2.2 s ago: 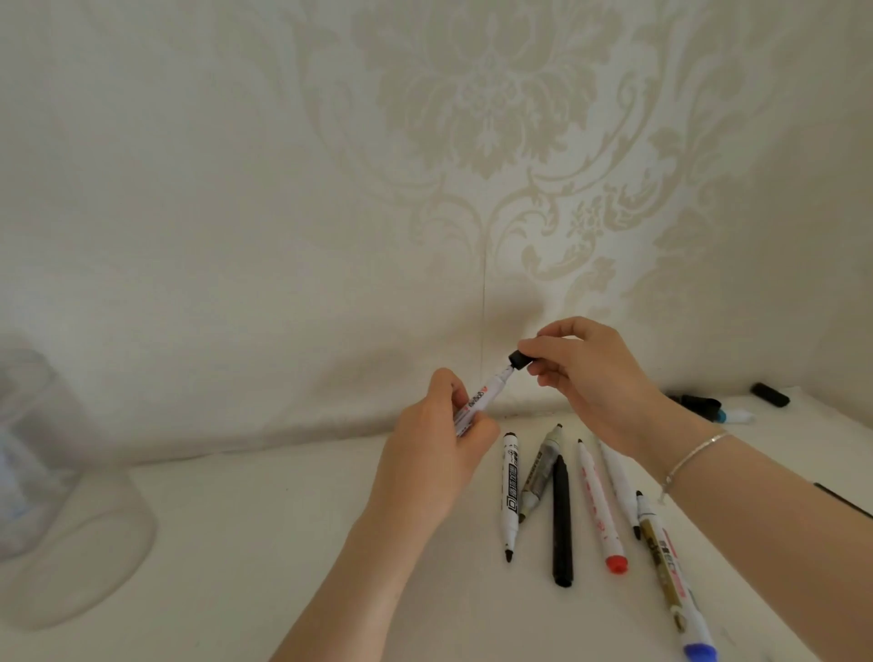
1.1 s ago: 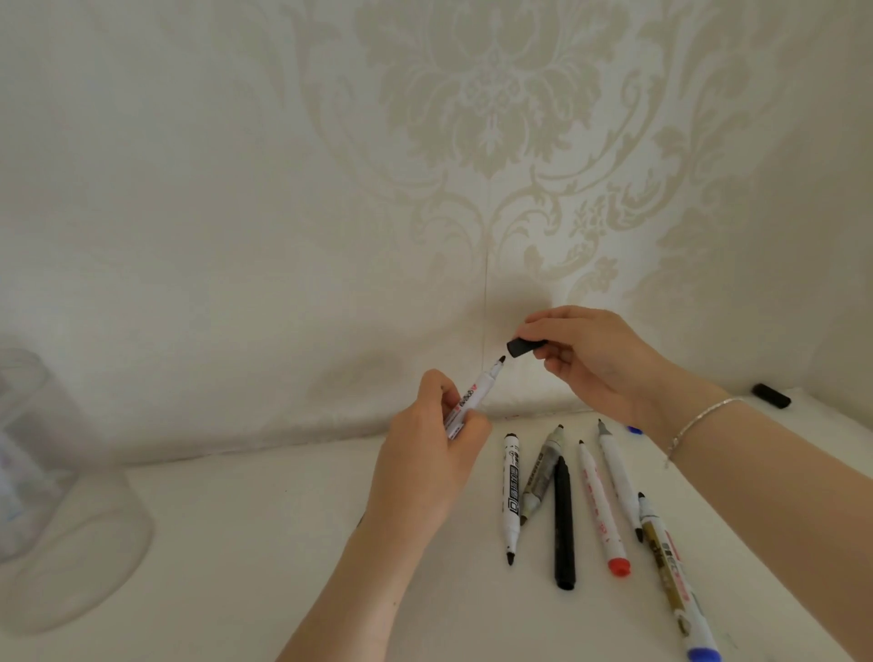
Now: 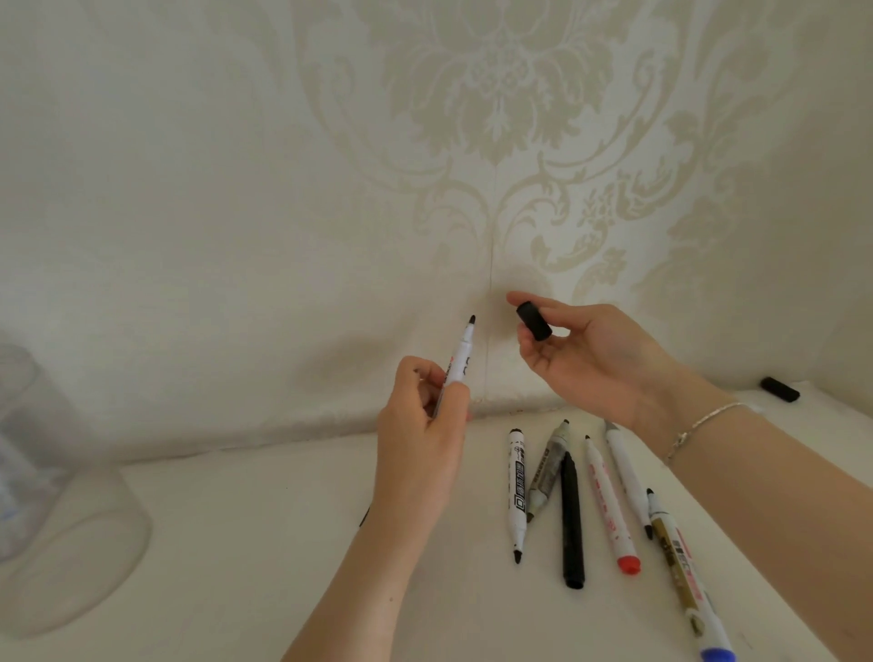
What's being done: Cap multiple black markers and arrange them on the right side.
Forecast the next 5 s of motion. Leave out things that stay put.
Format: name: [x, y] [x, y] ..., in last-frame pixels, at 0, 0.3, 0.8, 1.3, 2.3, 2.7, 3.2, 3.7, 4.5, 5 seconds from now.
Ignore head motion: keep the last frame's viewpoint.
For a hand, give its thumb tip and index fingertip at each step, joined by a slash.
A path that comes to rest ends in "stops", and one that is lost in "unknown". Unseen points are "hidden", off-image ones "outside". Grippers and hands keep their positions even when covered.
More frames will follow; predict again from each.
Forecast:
white marker with black tip and small red logo: [452, 385] [464, 388] [467, 397] [463, 400] [528, 379] [496, 454] [468, 403] [446, 383] [452, 378] [462, 388]
short black marker cap: [533, 321] [531, 329] [503, 336] [495, 343] [557, 342] [599, 355] [600, 361] [562, 372] [541, 363] [592, 372]
white whiteboard marker with bold black label: [517, 494] [517, 494] [517, 494] [517, 494] [517, 494] [517, 494] [503, 382] [466, 351] [466, 335] [516, 337]
left hand: [458, 385]/[452, 390] [470, 395]/[463, 399] [480, 398]/[470, 403] [483, 388]/[471, 395] [548, 353]/[562, 339] [515, 457]/[489, 474] [490, 372]/[507, 377] [458, 346]/[472, 356] [464, 327]/[486, 346] [493, 334]/[504, 369]
right hand: [534, 317]/[506, 297] [527, 320]/[523, 311] [508, 319]/[506, 310] [493, 333]/[482, 327] [520, 308]/[571, 331] [585, 330]/[594, 348] [583, 360]/[586, 354] [548, 378]/[554, 366] [529, 359]/[522, 354] [555, 352]/[542, 352]

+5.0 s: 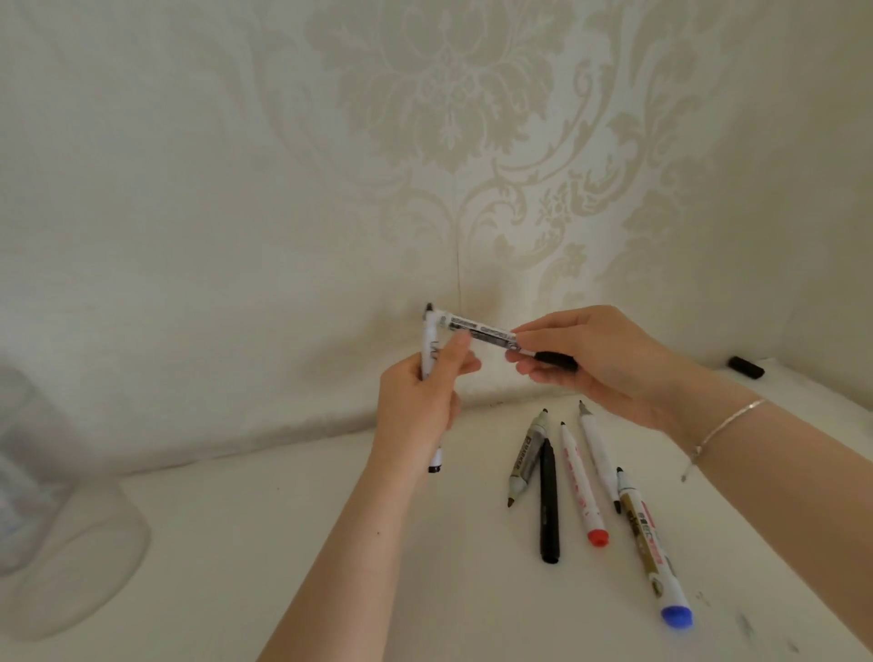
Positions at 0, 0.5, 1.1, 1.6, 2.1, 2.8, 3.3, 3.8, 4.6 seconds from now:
white marker with black tip and small red logo: [431, 382] [439, 464] [493, 492] stops
short black marker cap: [555, 360] [538, 416] [566, 413] [575, 388] [576, 345] [549, 345] [539, 339] [594, 291] outside
white whiteboard marker with bold black label: [479, 332] [490, 481] [477, 483] hidden hidden hidden hidden [475, 473] [475, 473]
thick black marker: [548, 501] [548, 501] [548, 501] [560, 503] [548, 407] [528, 386] [513, 384] [593, 345] outside
left hand: [459, 330]/[473, 363] [502, 484]/[497, 457] [470, 438]/[467, 415] [570, 457]/[539, 433] [560, 405]/[539, 420] [540, 376]/[536, 395] [542, 362]/[540, 365] [598, 343]/[607, 329] [808, 461]/[867, 438]
right hand: [520, 344]/[508, 345] [545, 431]/[519, 428] [572, 405]/[563, 399] [578, 376]/[575, 380] [582, 330]/[563, 329] [551, 335]/[538, 330] [525, 347]/[528, 333] [583, 304]/[583, 303] outside

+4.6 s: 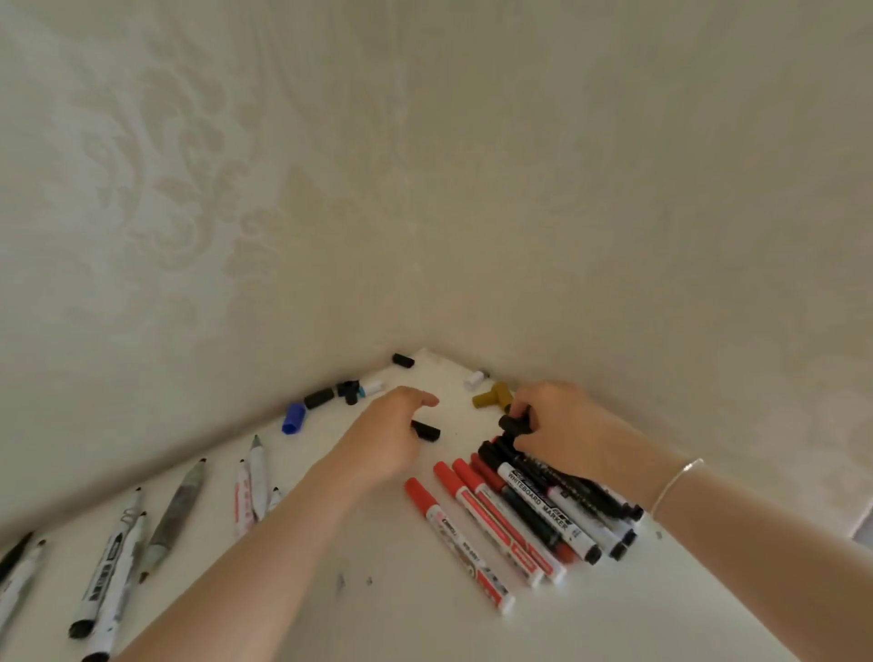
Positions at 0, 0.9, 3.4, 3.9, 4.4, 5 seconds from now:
slim black cap with clip: [424, 430] [425, 410] hidden [232, 418] [217, 410] [193, 388]
thin black marker: [12, 557] [12, 557] [12, 557] [20, 539] [28, 522] [115, 457]
slim white marker with black end: [16, 587] [16, 587] [16, 587] outside [44, 641] [44, 641]
left hand: [404, 427]/[439, 396] [414, 399]/[425, 396] unknown
right hand: [519, 432]/[509, 416] [475, 414]/[464, 397] unknown

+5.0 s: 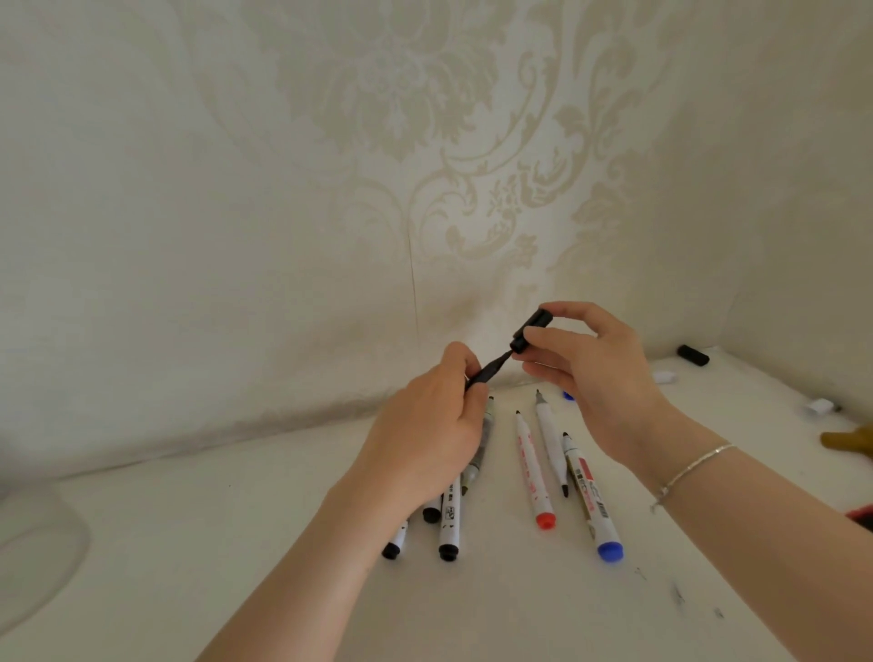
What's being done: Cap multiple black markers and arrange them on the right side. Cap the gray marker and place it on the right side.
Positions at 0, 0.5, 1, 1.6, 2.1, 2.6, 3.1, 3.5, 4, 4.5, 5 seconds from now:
slim black cap with clip: [531, 330] [514, 352] [515, 329] outside outside outside stops
thin black marker: [479, 378] [480, 380] [485, 361] outside outside outside stops
gray double-ended marker: [479, 448] [479, 448] [479, 448] [479, 448] [479, 448] [479, 448] [479, 448] [477, 444] [535, 372] [535, 377] [553, 375]
mustard yellow cap: outside outside outside outside outside [784, 398] [674, 345] [575, 368] [597, 323] [578, 334] [587, 347]
white marker with red cap: hidden hidden hidden [803, 593] [826, 585] [657, 553] stops
left hand: [484, 376]/[482, 380] [494, 378]/[491, 376] [503, 351]/[490, 350] [787, 545]/[740, 496] [825, 576]/[775, 461] [715, 469]/[709, 427] [493, 418]/[502, 413] [490, 420]/[469, 418] [552, 381]/[535, 373] [552, 381]/[536, 369] [573, 368]/[570, 375]
right hand: [529, 330]/[535, 305] [504, 351]/[513, 333] [498, 327]/[510, 312] outside/[841, 468] [833, 528]/[788, 467] [840, 428]/[855, 415] [671, 359]/[650, 339] [570, 379]/[557, 354] [589, 326]/[598, 298] [577, 339]/[568, 311] [575, 322]/[584, 323]

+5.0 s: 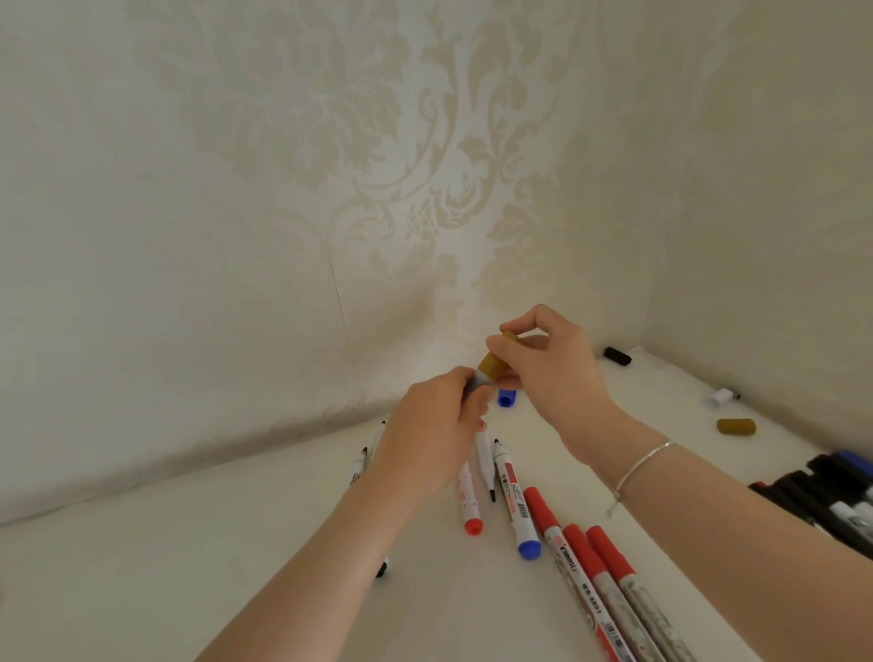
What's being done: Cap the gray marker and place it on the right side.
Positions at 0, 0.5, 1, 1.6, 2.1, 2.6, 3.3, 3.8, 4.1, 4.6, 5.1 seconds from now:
gray double-ended marker: [472, 386] [511, 371] [605, 367] [570, 350] [570, 345] [566, 346] [572, 338] [604, 345] [610, 342] [621, 334] [623, 338]
mustard yellow cap: [498, 358] [495, 313] [578, 320] [520, 351] [517, 347] [512, 336] [519, 325] [550, 358] [572, 380] [589, 376] [606, 372]
mustard yellow cap: [737, 427] [737, 427] [710, 388] [675, 336] [643, 337] [618, 347] [630, 342] [650, 330] [647, 318] [655, 308] [655, 300]
left hand: [489, 378]/[491, 384] [513, 337]/[515, 352] [600, 340]/[604, 353] [557, 339]/[566, 343] [554, 336]/[560, 338] [544, 329]/[558, 332] [562, 322]/[569, 332] [594, 357]/[583, 351] [604, 342]/[619, 340] [625, 335]/[634, 320] [618, 329]/[630, 346]
right hand: [490, 335]/[498, 335] [604, 384]/[586, 353] [708, 416]/[694, 411] [679, 333]/[672, 316] [645, 335]/[638, 321] [614, 351]/[609, 343] [600, 344]/[605, 330] [636, 314]/[625, 321] [630, 273]/[641, 334] [639, 286]/[680, 301] [613, 300]/[628, 315]

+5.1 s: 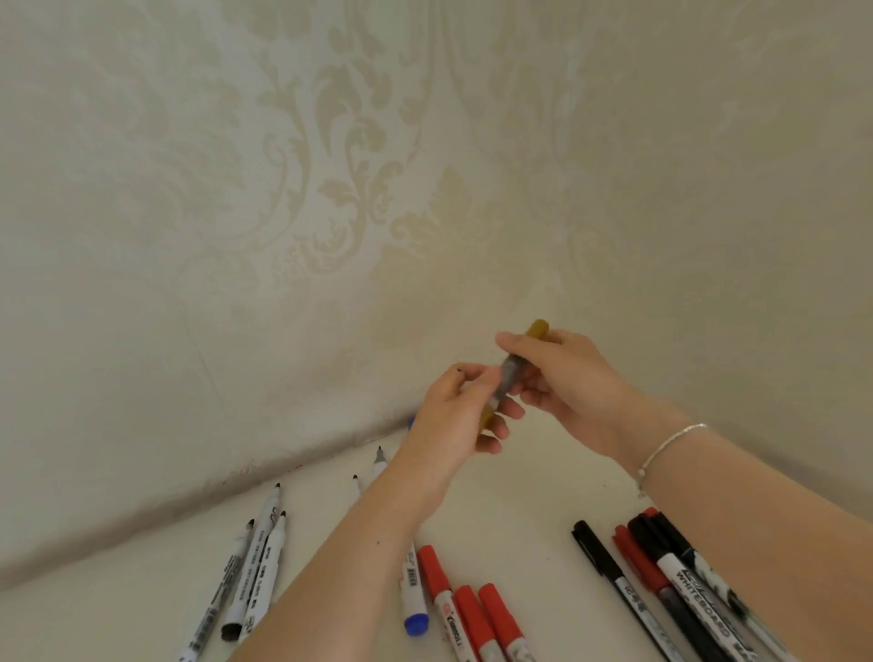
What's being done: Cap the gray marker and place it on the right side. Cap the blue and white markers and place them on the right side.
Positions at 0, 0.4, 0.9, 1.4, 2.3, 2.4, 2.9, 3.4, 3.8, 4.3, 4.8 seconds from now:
gray double-ended marker: [509, 374] [555, 406] [621, 587] [621, 631] [633, 606] stops
mustard yellow cap: [486, 416] [526, 461] [673, 654] outside hidden hidden hidden hidden hidden hidden hidden
mustard yellow cap: [533, 334] [596, 348] [580, 543] [585, 548] [594, 557] stops
white cap with light blue end: [496, 411] [496, 411] [496, 411] [496, 411] [491, 409] [486, 413] [479, 397] [475, 415] [472, 434] [472, 434] hidden
blue cap: hidden [415, 432] [415, 432] [415, 432] [415, 432] [415, 432] [415, 432] [409, 442] [416, 379] [399, 363] [402, 374]
white marker with blue end: [412, 580] [412, 580] [412, 580] [412, 580] [412, 580] [412, 580] [412, 580] [421, 566] [364, 483] [352, 441] [371, 413]
white marker with red cap: [445, 603] [445, 603] [445, 603] [508, 642] [539, 575] stops
white marker with red cap: [479, 625] [479, 625] [479, 625] [541, 660] [570, 605] stops
white marker with red cap: [506, 624] [506, 624] [506, 624] [570, 656] [599, 602] stops
left hand: [496, 369]/[511, 385] [540, 443]/[567, 464] [572, 558]/[586, 508] [534, 653]/[508, 647] [473, 556]/[491, 561] [427, 502]/[439, 506] [368, 477]/[376, 487] [436, 514]/[398, 517] [397, 424]/[376, 457] [383, 389]/[380, 423] [390, 386]/[401, 402]
right hand: [493, 337]/[511, 350] [555, 363]/[575, 348] [601, 597]/[584, 516] [582, 585]/[577, 553] [506, 413]/[496, 398] [500, 413]/[491, 402] [479, 393]/[481, 389] [398, 420]/[410, 406] [409, 381]/[399, 368] [391, 357]/[395, 347] [397, 345]/[401, 358]

